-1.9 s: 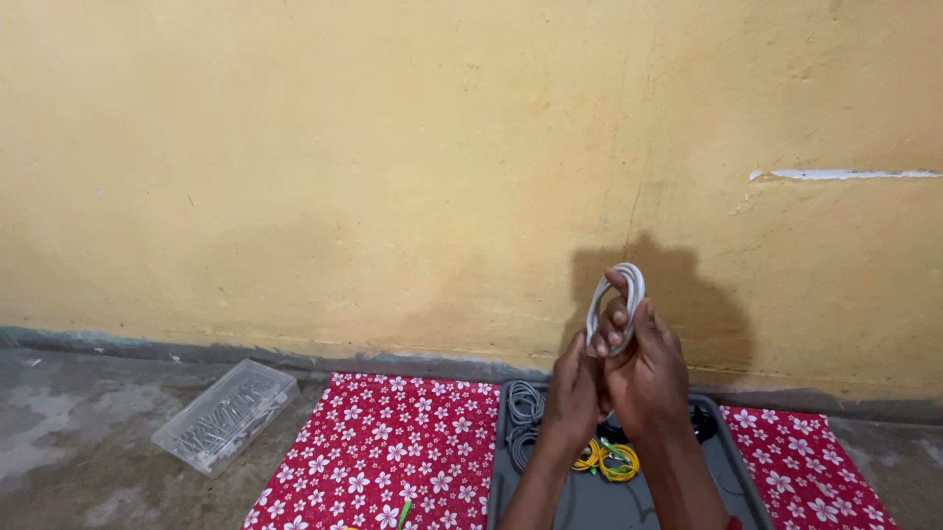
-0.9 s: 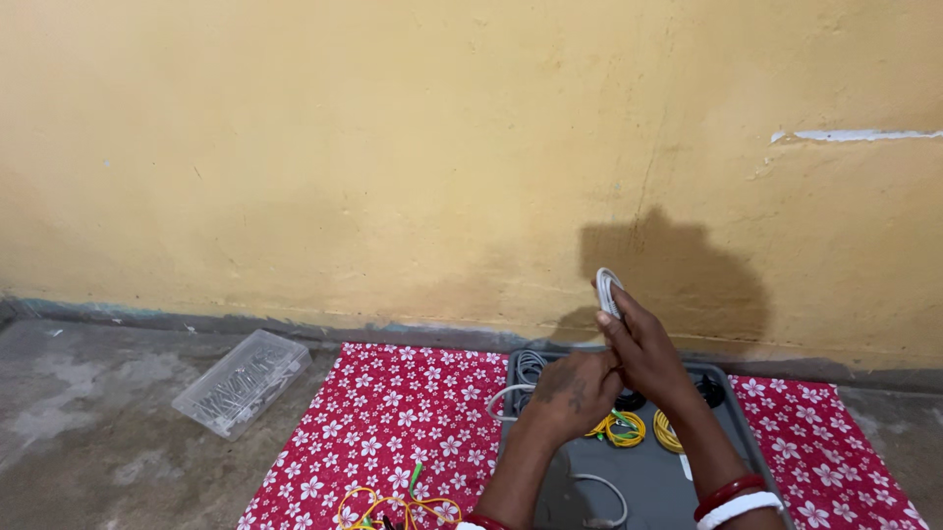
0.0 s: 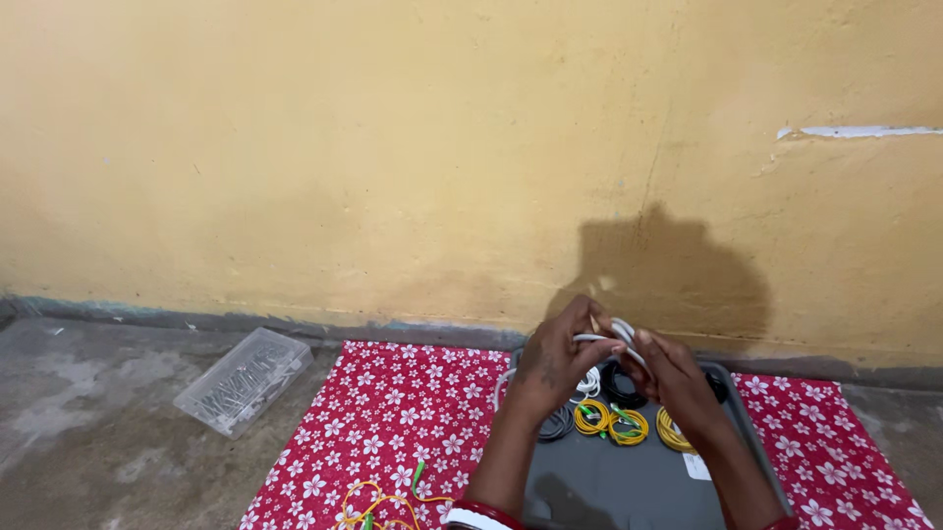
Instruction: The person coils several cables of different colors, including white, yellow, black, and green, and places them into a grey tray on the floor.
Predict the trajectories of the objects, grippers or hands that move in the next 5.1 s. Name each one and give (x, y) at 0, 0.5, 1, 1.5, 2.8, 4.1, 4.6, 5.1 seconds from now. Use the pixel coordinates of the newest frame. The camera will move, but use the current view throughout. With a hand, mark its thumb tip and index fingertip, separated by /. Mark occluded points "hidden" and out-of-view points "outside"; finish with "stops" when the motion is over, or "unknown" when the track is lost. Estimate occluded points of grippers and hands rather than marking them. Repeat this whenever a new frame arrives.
light grey cable: (619, 343) (614, 347) (662, 289) (688, 291) (606, 351) (628, 348) (609, 340) (600, 328)
left hand: (623, 343)/(602, 331) (584, 290)/(598, 314) (618, 317)/(640, 302) (684, 402)/(670, 396) (596, 301)/(608, 320) (624, 311)/(618, 310) (597, 310)/(599, 314) (582, 298)/(587, 301)
right hand: (642, 336)/(622, 358) (655, 324)/(597, 340) (720, 282)/(658, 263) (682, 289)/(665, 265) (620, 337)/(596, 368) (663, 328)/(640, 337) (647, 331)/(611, 330) (611, 423)/(595, 411)

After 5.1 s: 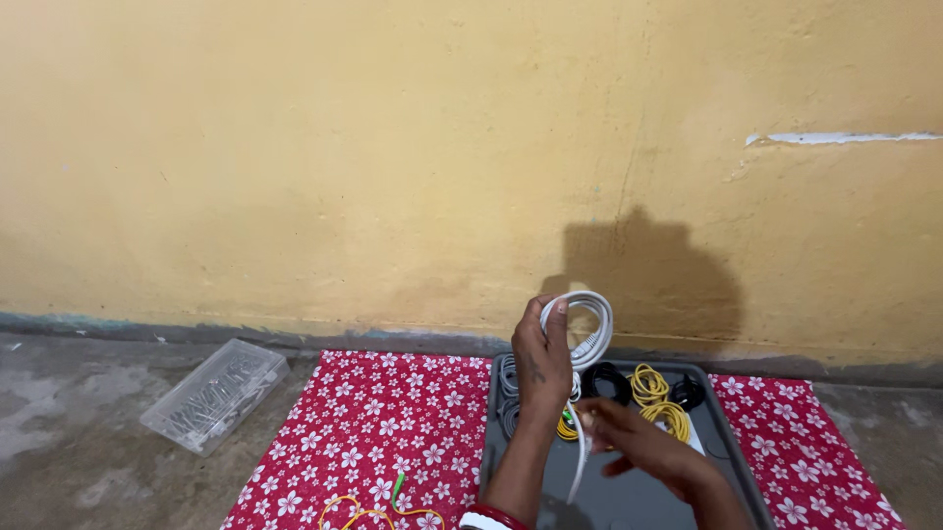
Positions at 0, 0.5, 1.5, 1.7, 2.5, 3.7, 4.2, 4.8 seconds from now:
light grey cable: (578, 330) (581, 330) (595, 356) (592, 354) (611, 415) (609, 391) (610, 414) (568, 462)
left hand: (559, 301)/(564, 304) (561, 302)/(568, 306) (584, 325)/(581, 331) (578, 324)/(577, 331) (613, 382)/(610, 380) (591, 348)/(584, 347) (592, 374)/(587, 376) (551, 429)/(553, 429)
right hand: (590, 423)/(575, 412) (595, 420)/(584, 410) (611, 384)/(626, 334) (592, 376)/(591, 360) (690, 325)/(679, 320) (609, 387)/(603, 365) (620, 374)/(623, 360) (563, 441)/(566, 432)

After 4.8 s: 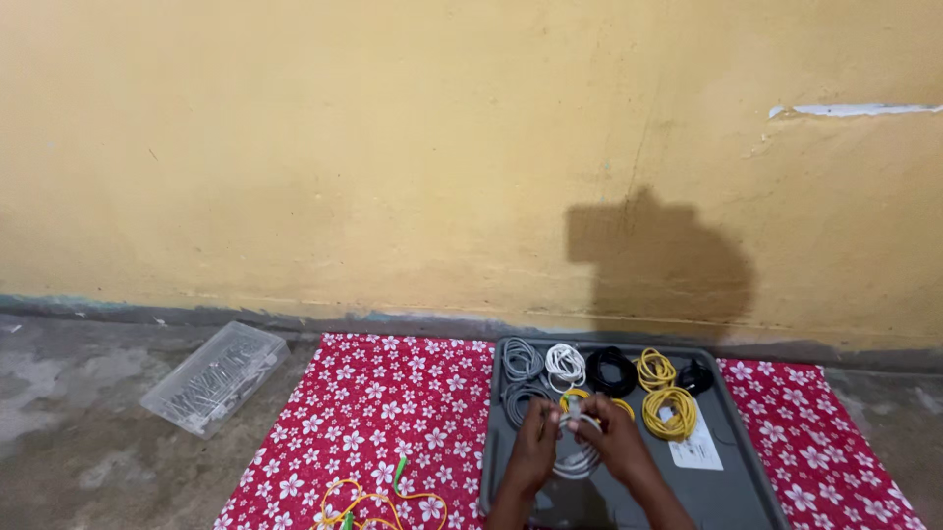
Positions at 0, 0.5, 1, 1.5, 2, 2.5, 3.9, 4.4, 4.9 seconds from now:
light grey cable: (575, 446) (536, 458) (532, 462) (518, 453) stops
black cable: hidden hidden outside outside outside (430, 506) (575, 414) (626, 440) (588, 441)
left hand: (557, 412)/(559, 412) (518, 439)/(519, 422) (519, 453)/(519, 429) (484, 446)/(489, 432) (425, 526)/(419, 526) (422, 528)/(419, 506) (564, 380)/(564, 356) (599, 414)/(607, 386) (573, 422)/(572, 414)
right hand: (569, 424)/(572, 415) (545, 453)/(563, 451) (543, 453)/(556, 450) (527, 439)/(536, 427) outside (454, 502)/(461, 484) (606, 393)/(628, 372) (658, 381)/(648, 384) (623, 382)/(610, 388)

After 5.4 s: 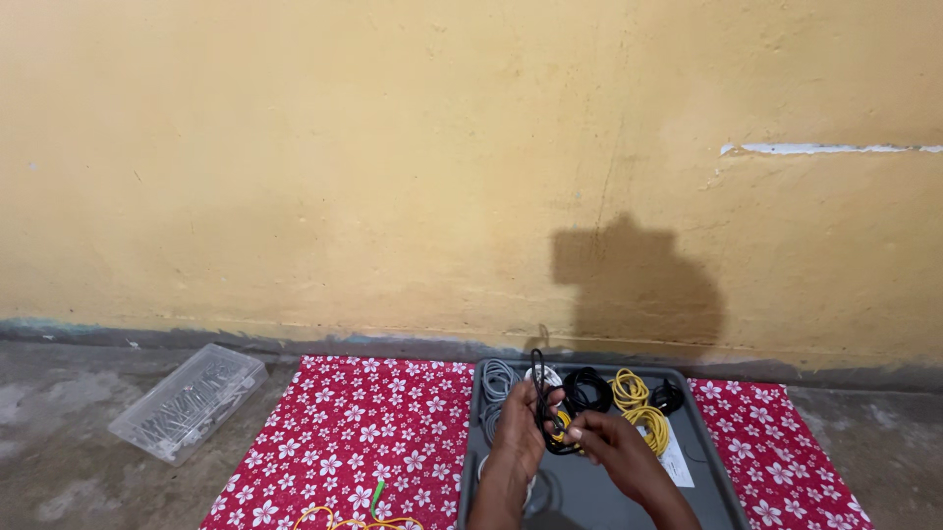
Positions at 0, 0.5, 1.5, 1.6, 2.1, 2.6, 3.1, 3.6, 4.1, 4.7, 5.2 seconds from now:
black cable: (551, 409) (542, 406) (575, 425) (576, 428) (584, 475) (579, 471) stops
yellow cable with green connectors: (361, 520) (361, 520) (361, 520) (361, 520) (361, 520) (361, 520) (361, 520) (361, 520) outside (435, 427) (500, 387)
left hand: (529, 383)/(545, 388) (519, 377)/(531, 369) (552, 394)/(568, 389) (548, 397)/(563, 390) (556, 451)/(542, 445) (559, 475)/(555, 456) (555, 475)/(553, 457) (507, 458)/(499, 443) (422, 509)/(407, 512) (464, 382)/(465, 369) (373, 311)/(373, 293)
right hand: (574, 433)/(570, 443) (575, 450)/(579, 456) (601, 425)/(596, 415) (594, 426)/(592, 416) (608, 464)/(609, 459) (603, 480)/(607, 471) (597, 470)/(606, 458) (522, 458)/(521, 452) (427, 527)/(425, 506) (500, 416)/(496, 405) (606, 409)/(602, 422)

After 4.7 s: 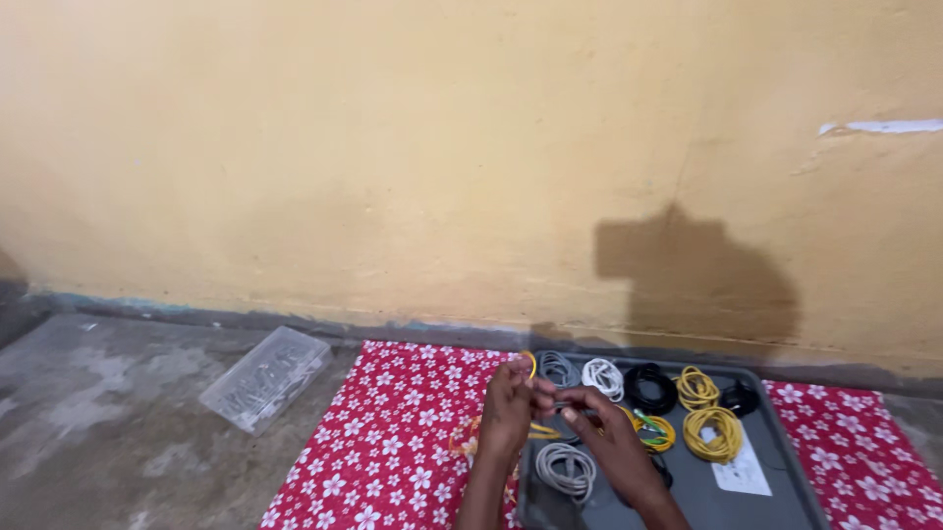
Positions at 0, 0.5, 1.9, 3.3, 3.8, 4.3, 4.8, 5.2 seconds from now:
yellow cable with green connectors: (505, 420) (575, 385) (638, 356) (652, 360) (693, 340) (661, 342) (645, 350) (673, 345)
left hand: (528, 376)/(529, 362) (440, 300)/(440, 282) (618, 330)/(618, 351) (623, 334)/(615, 359) (647, 359)/(649, 380) (649, 333)/(643, 337) (645, 335)/(627, 344) (638, 347)/(636, 371)
right hand: (566, 413)/(561, 401) (684, 416)/(678, 429) (688, 374)/(662, 390) (673, 373)/(645, 388) (705, 333)/(669, 315) (666, 340)/(653, 333) (657, 355)/(644, 381) (694, 332)/(650, 332)

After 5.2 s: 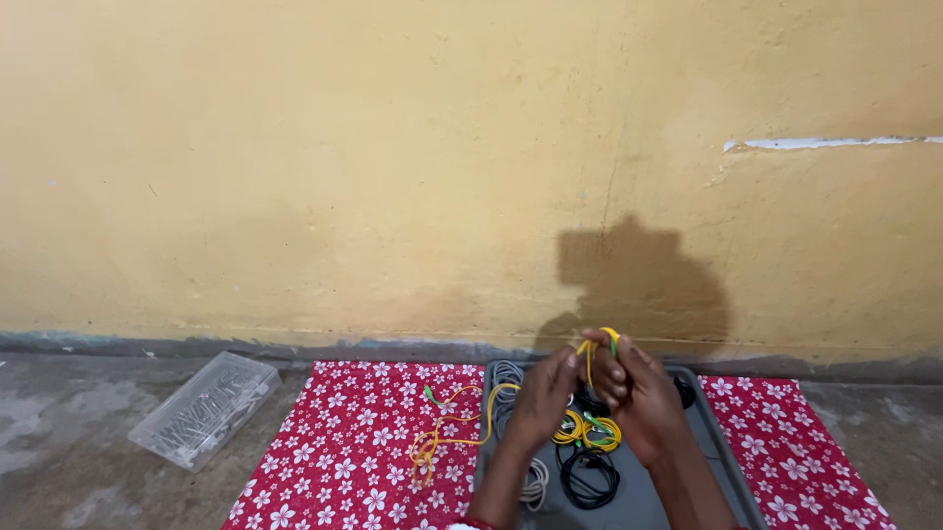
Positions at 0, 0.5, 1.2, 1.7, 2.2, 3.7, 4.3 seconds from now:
yellow cable with green connectors: (598, 355) (616, 343) (579, 368) (611, 348) (585, 371) (585, 368) (621, 355)
left hand: (574, 356)/(573, 379) (603, 396)/(598, 409) (558, 345)/(556, 356) (591, 390)/(593, 393) (569, 370)/(564, 392) (566, 358)/(575, 368) (599, 398)/(602, 396)
right hand: (621, 339)/(583, 341) (623, 340)/(613, 321) (596, 358)/(559, 373) (622, 338)/(600, 316) (584, 374)/(582, 380) (603, 352)/(586, 384) (633, 337)/(612, 323)

